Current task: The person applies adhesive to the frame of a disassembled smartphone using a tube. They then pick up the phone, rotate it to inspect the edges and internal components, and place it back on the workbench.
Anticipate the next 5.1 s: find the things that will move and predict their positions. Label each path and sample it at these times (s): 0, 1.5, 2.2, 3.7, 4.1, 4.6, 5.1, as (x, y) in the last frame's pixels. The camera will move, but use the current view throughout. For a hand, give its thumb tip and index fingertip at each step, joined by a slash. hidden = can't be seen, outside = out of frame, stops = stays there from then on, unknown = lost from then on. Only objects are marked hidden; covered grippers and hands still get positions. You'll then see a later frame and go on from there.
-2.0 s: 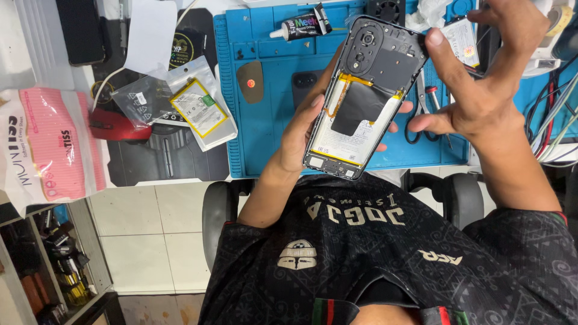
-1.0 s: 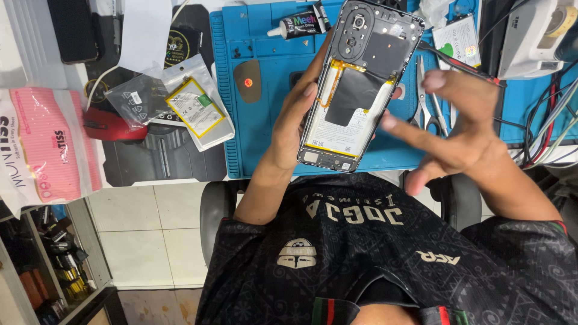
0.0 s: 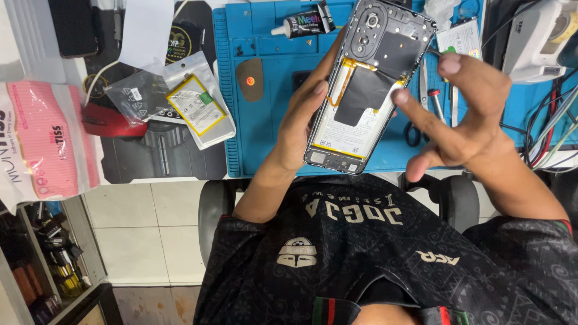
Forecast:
opened smartphone with exposed battery: (368, 88) (368, 72) (355, 64) (298, 76) (303, 75) (305, 74) (369, 73)
left hand: (323, 85)/(344, 41) (325, 68)/(355, 20) (312, 68)/(331, 20) (268, 117)/(301, 54) (270, 115)/(310, 58) (271, 108)/(316, 55) (317, 69)/(383, 63)
right hand: (405, 188)/(398, 97) (417, 240)/(383, 159) (391, 210)/(382, 131) (358, 221)/(340, 152) (369, 185)/(354, 135) (372, 189)/(355, 139) (379, 218)/(359, 159)

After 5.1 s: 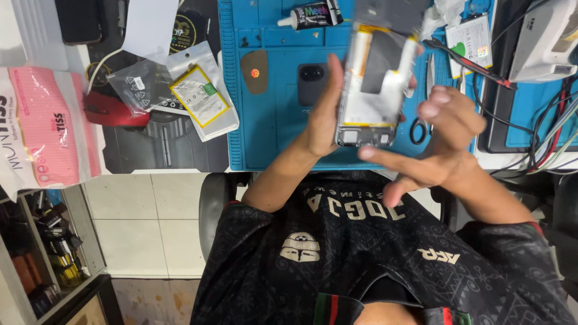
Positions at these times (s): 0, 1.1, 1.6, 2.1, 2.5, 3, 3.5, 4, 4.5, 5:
opened smartphone with exposed battery: (379, 65) (409, 82) (407, 91) (409, 97) (405, 99) (406, 103) (404, 104) (400, 109) (400, 112) (394, 110)
left hand: (325, 60)/(394, 55) (319, 79)/(405, 78) (321, 80)/(408, 86) (324, 85)/(411, 94) (322, 84)/(409, 93) (319, 88)/(413, 102) (321, 87)/(414, 106) (319, 91)/(411, 107) (326, 94)/(405, 113) (332, 95)/(408, 105)
right hand: (384, 215)/(366, 154) (389, 230)/(350, 155) (409, 200)/(378, 109) (425, 177)/(417, 83) (415, 206)/(388, 113) (451, 156)/(440, 62) (453, 158)/(432, 59) (472, 157)/(427, 67) (526, 133)/(452, 35) (497, 142)/(449, 43)

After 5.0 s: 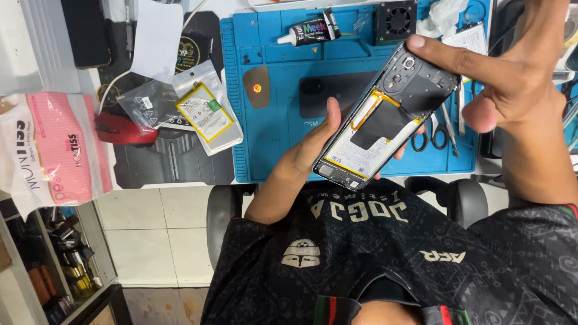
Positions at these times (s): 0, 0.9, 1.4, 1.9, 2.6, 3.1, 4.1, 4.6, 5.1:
opened smartphone with exposed battery: (385, 115) (373, 119) (379, 119) (376, 120) (369, 122) (366, 114) (359, 103) (358, 104) (361, 112)
left hand: (324, 103)/(399, 109) (319, 104)/(389, 109) (323, 107)/(390, 122) (319, 105)/(389, 109) (314, 100)/(386, 108) (311, 96)/(388, 96) (314, 91)/(376, 90) (312, 92)/(372, 88) (317, 100)/(368, 102)
right hand: (481, 142)/(431, 49) (471, 155)/(438, 66) (445, 155)/(418, 56) (487, 186)/(454, 76) (462, 189)/(438, 77) (449, 165)/(435, 60) (404, 171)/(395, 85) (419, 209)/(377, 140) (451, 158)/(433, 79)

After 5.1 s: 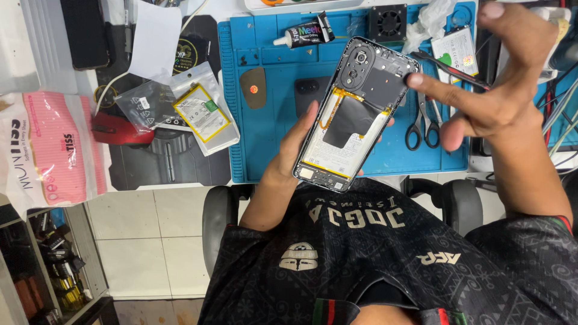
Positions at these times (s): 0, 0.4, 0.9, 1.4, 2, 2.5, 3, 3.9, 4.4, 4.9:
opened smartphone with exposed battery: (355, 115) (353, 116) (355, 114) (348, 103) (347, 86) (342, 76) (324, 78) (298, 96) (303, 91) (358, 89)
left hand: (312, 103)/(361, 105) (313, 104)/(364, 104) (310, 102)/(363, 100) (300, 93)/(355, 91) (301, 89)/(356, 82) (295, 82)/(348, 74) (282, 99)/(335, 68) (269, 132)/(310, 73) (264, 121)/(304, 65) (307, 92)/(360, 86)
right hand: (442, 158)/(423, 83) (454, 163)/(421, 66) (453, 159)/(420, 59) (403, 193)/(382, 112) (420, 210)/(380, 129) (392, 204)/(374, 127) (391, 202)/(382, 129) (387, 231)/(349, 165) (406, 202)/(377, 133) (424, 229)/(387, 151)

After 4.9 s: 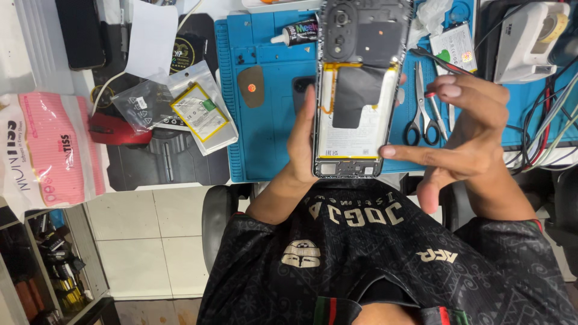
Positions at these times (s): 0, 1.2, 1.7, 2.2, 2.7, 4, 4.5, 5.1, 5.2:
opened smartphone with exposed battery: (359, 85) (364, 132) (365, 156) (364, 158) (361, 160) (382, 77) (372, 83) (348, 100) (345, 102)
left hand: (307, 89)/(361, 82) (325, 110)/(382, 123) (338, 125)/(375, 167) (336, 127)/(371, 161) (338, 126)/(373, 166) (390, 129)/(346, 54) (377, 121)/(316, 63) (295, 113)/(335, 66) (285, 118)/(335, 63)
right hand: (426, 227)/(389, 148) (512, 188)/(448, 104) (551, 202)/(442, 115) (498, 236)/(436, 122) (528, 229)/(437, 117) (365, 214)/(384, 110) (380, 233)/(404, 132) (415, 233)/(438, 126) (418, 231)/(445, 127)

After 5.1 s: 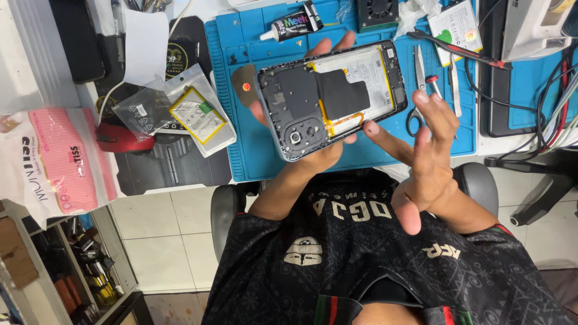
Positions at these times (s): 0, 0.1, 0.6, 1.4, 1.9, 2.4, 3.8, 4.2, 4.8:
opened smartphone with exposed battery: (332, 98) (329, 101) (321, 109) (335, 113) (341, 114) (338, 110) (346, 113) (346, 113) (338, 109)
left hand: (279, 116)/(316, 64) (268, 121)/(315, 61) (297, 159)/(301, 67) (248, 136)/(328, 72) (250, 135)/(336, 66) (296, 154)/(330, 64) (263, 134)/(342, 66) (267, 134)/(344, 59) (322, 159)/(317, 69)
right hand: (407, 234)/(423, 123) (410, 232)/(430, 124) (440, 206)/(475, 108) (408, 247)/(438, 157) (423, 252)/(439, 147) (411, 230)/(475, 146) (430, 257)/(518, 172) (438, 257)/(523, 151) (397, 236)/(501, 197)

